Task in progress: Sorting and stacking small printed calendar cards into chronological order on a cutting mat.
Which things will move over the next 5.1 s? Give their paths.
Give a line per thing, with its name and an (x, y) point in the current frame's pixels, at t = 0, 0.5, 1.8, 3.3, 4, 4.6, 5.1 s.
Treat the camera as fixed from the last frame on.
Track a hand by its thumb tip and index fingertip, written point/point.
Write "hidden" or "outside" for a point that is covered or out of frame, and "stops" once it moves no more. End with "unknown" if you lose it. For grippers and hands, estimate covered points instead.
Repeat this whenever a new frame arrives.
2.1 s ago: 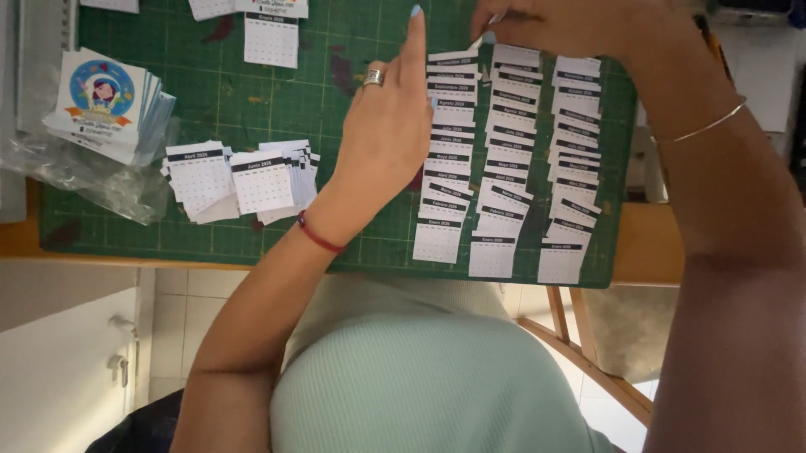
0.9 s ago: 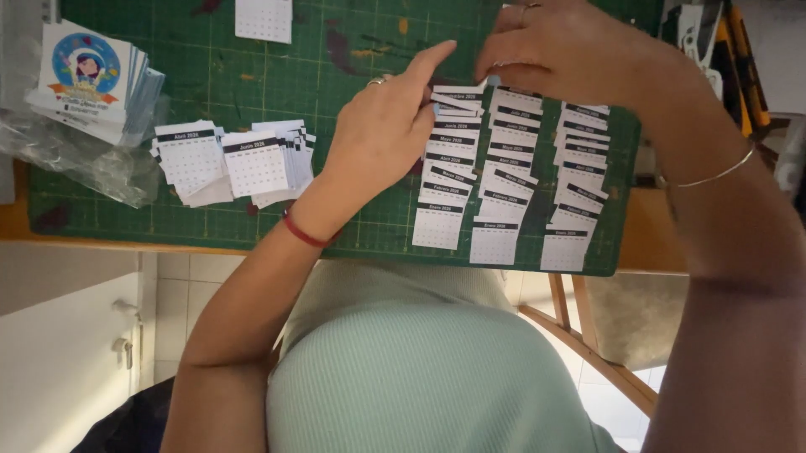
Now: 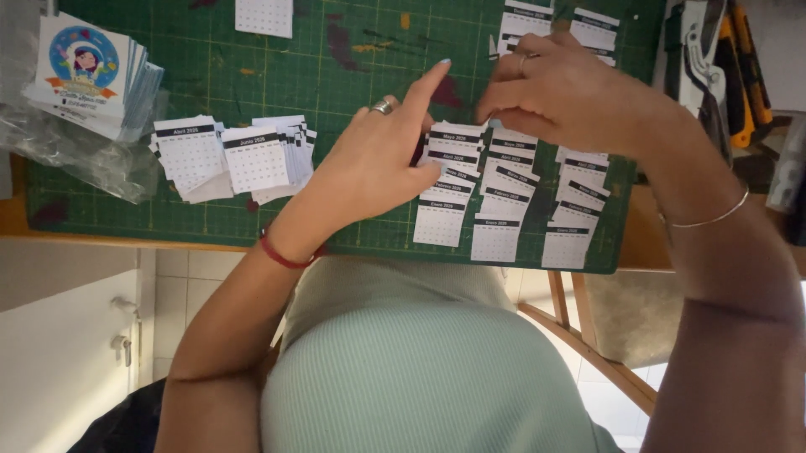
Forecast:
silver craft knife: hidden hidden (465, 170) (458, 163) (461, 170) (479, 174) (448, 184)
set of small calendar cards: (447, 184) (447, 199) (433, 144) (434, 148) (436, 149) (439, 148) (442, 159)
left hand: (432, 163)/(447, 65) (433, 216)/(441, 96) (414, 153)/(434, 133) (422, 163)/(434, 143) (421, 164)/(432, 143) (419, 161)/(431, 150) (419, 168)/(432, 156)
right hand: (501, 119)/(486, 118) (498, 148)/(481, 148) (492, 193)/(474, 154) (486, 215)/(467, 168) (486, 211)/(473, 170) (496, 204)/(480, 161) (465, 151)/(464, 142)

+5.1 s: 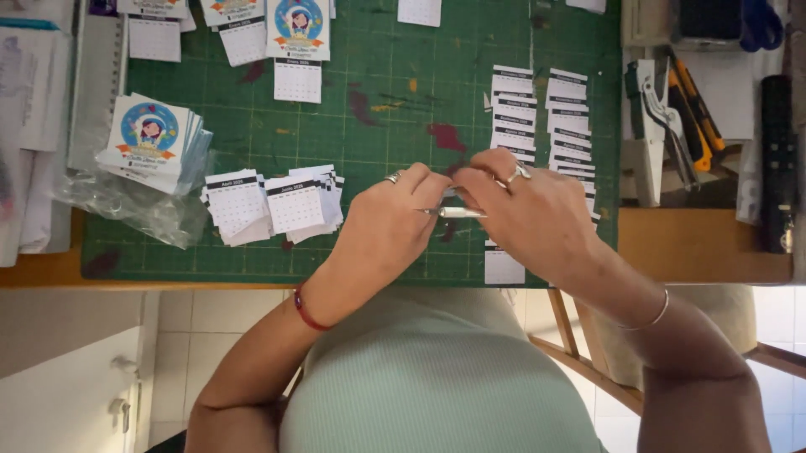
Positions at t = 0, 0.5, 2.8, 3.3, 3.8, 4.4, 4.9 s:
silver craft knife: (458, 213) outside hidden hidden hidden (529, 93) (525, 120)
set of small calendar cards: (451, 193) (480, 40) hidden hidden hidden hidden hidden
set of small calendar cards: (511, 145) (511, 145) (511, 145) (508, 162) (506, 175) (506, 186) (509, 197)
left hand: (430, 202)/(441, 191) (432, 205)/(436, 153) (495, 282)/(503, 272) (497, 269)/(503, 254) (479, 99)/(483, 70) (498, 104)/(500, 115) (494, 131)/(500, 142)
right hand: (471, 185)/(469, 177) (508, 19)/(512, 21) unknown

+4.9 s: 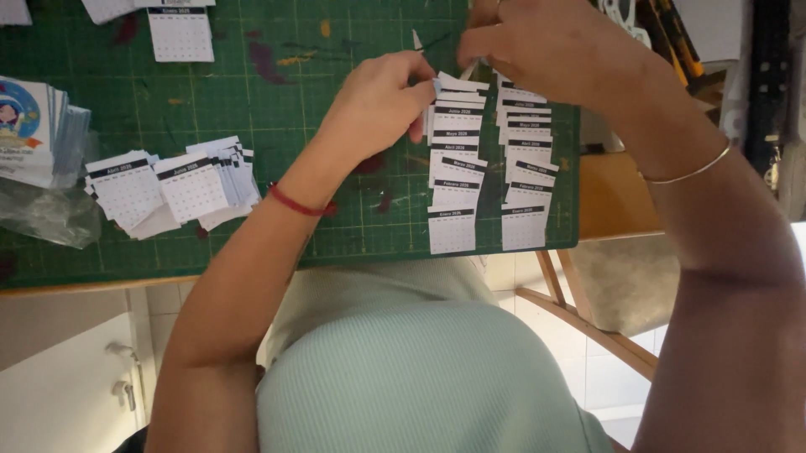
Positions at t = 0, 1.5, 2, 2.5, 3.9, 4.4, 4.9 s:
silver craft knife: (470, 69) (493, 210) (489, 208) (519, 210) (456, 170) (440, 182) (418, 210)
set of small calendar cards: (456, 164) (459, 189) (459, 184) (446, 150) (413, 155) (420, 165) (407, 169)
left hand: (426, 87)/(437, 100) (431, 155)/(440, 157) (434, 175)/(437, 169) (410, 154)/(408, 140) (385, 171)/(380, 159) (389, 182)/(386, 166) (385, 187)/(385, 169)
right hand: (489, 48)/(469, 58) (541, 219)/(503, 203) (521, 227)/(503, 211) (514, 223)/(510, 191) (451, 170)/(461, 169) (440, 181)/(449, 158) (432, 198)/(409, 154)

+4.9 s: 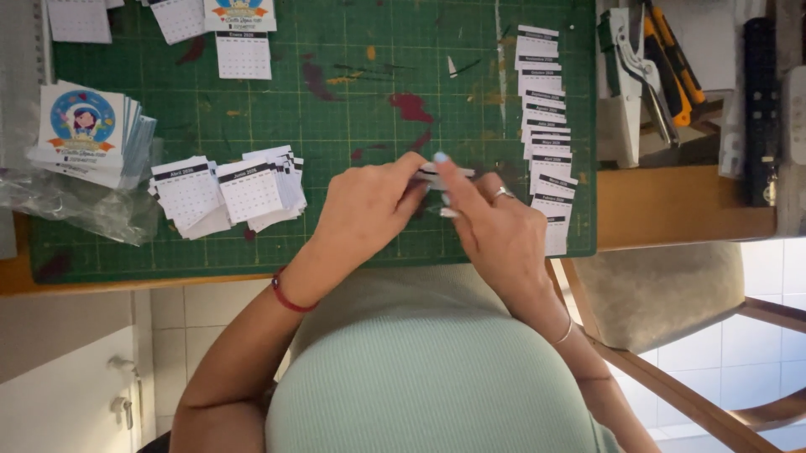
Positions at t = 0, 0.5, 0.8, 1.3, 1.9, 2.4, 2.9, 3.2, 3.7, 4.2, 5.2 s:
silver craft knife: (451, 213) (466, 196) (458, 195) (476, 71) outside (465, 177) (469, 224) (452, 215) (425, 190) (386, 181) (360, 188)
set of small calendar cards: (441, 175) (443, 178) (444, 179) (486, 94) outside stops
blue mate cup with straw: hidden hidden hidden hidden hidden outside outside outside outside (682, 245) (553, 302)
left hand: (420, 191)/(420, 176) (419, 189)/(418, 180) (422, 189)/(421, 184) (417, 180)/(421, 159) (410, 186)/(419, 163) (469, 233)/(462, 191) (491, 246)/(498, 259) (478, 238)/(486, 248) (439, 231)/(455, 228) (404, 221)/(423, 217) (387, 215)/(404, 208)
right hand: (464, 202)/(445, 161) (472, 194)/(470, 160) (463, 193)/(464, 160) (518, 82)/(525, 82) outside (461, 170)/(429, 144) outside outside outside (581, 273)/(711, 204) (455, 377)/(553, 263)

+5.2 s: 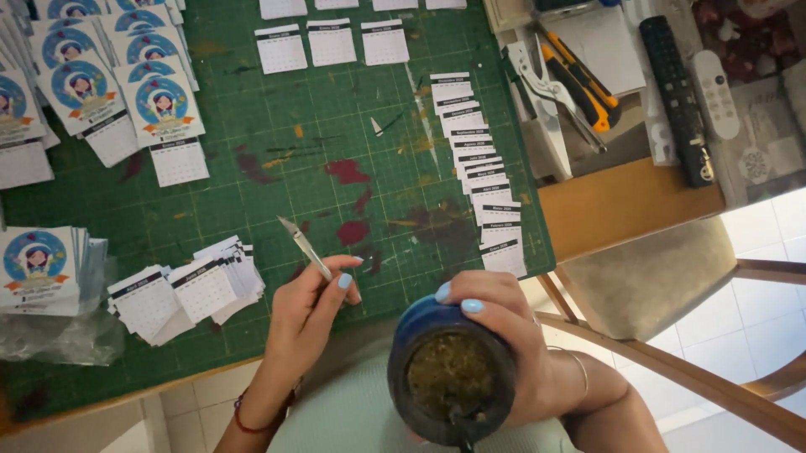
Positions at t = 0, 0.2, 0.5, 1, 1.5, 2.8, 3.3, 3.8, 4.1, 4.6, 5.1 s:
silver craft knife: (312, 255) (312, 254) (317, 256) (322, 251) (317, 256) (341, 236) (500, 261) (563, 238) (543, 257) (539, 248) (537, 240)
set of small calendar cards: (479, 171) (479, 171) (479, 171) (479, 171) (479, 171) (479, 171) (479, 171) (479, 171) (479, 172) (480, 180) (490, 199)
blue mate cup with straw: (451, 365) (457, 367) (464, 373) (452, 382) (508, 364) (788, 67) (780, 94) stops
left hand: (342, 276)/(359, 263) (341, 276)/(359, 265) (342, 277)/(361, 264) (344, 277)/(364, 261) (347, 278)/(363, 263) (364, 264)/(383, 250) (486, 291)/(474, 288) (432, 154)/(445, 124) (429, 111)/(448, 69) (421, 128)/(453, 84) (435, 176)/(468, 136)
right hand: (417, 433)/(475, 308) (424, 439)/(480, 313) (442, 425)/(493, 322) (464, 390)/(482, 338) (479, 386)/(507, 349) (799, 46)/outside (476, 286)/(475, 260) (597, 243)/(579, 225) (579, 258)/(559, 251) (570, 248)/(554, 244) (569, 241)/(552, 237)

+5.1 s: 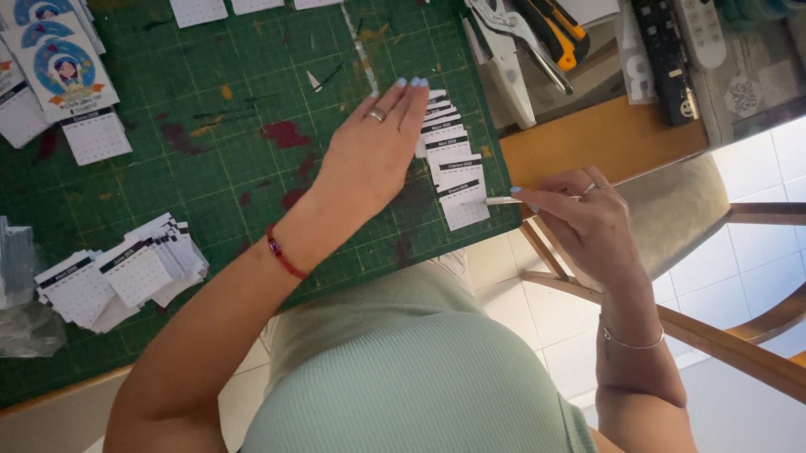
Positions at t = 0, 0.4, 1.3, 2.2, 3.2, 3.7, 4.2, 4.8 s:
silver craft knife: (504, 200) (503, 198) (499, 196) (519, 172) (449, 64) (457, 77) (467, 84) (514, 190)
left hand: (394, 138)/(423, 90) (412, 176)/(438, 129) (412, 162)/(445, 116) (403, 140)/(438, 93) (432, 194)/(404, 113) (418, 146)/(417, 97) (434, 119)/(438, 118) (449, 132)/(452, 138)
right hand: (537, 200)/(519, 196) (538, 198)/(518, 193) (533, 203)/(518, 195) (552, 179)/(540, 168) (437, 56)/(452, 42) (445, 72)/(463, 61) (459, 76)/(475, 67) (498, 196)/(530, 180)

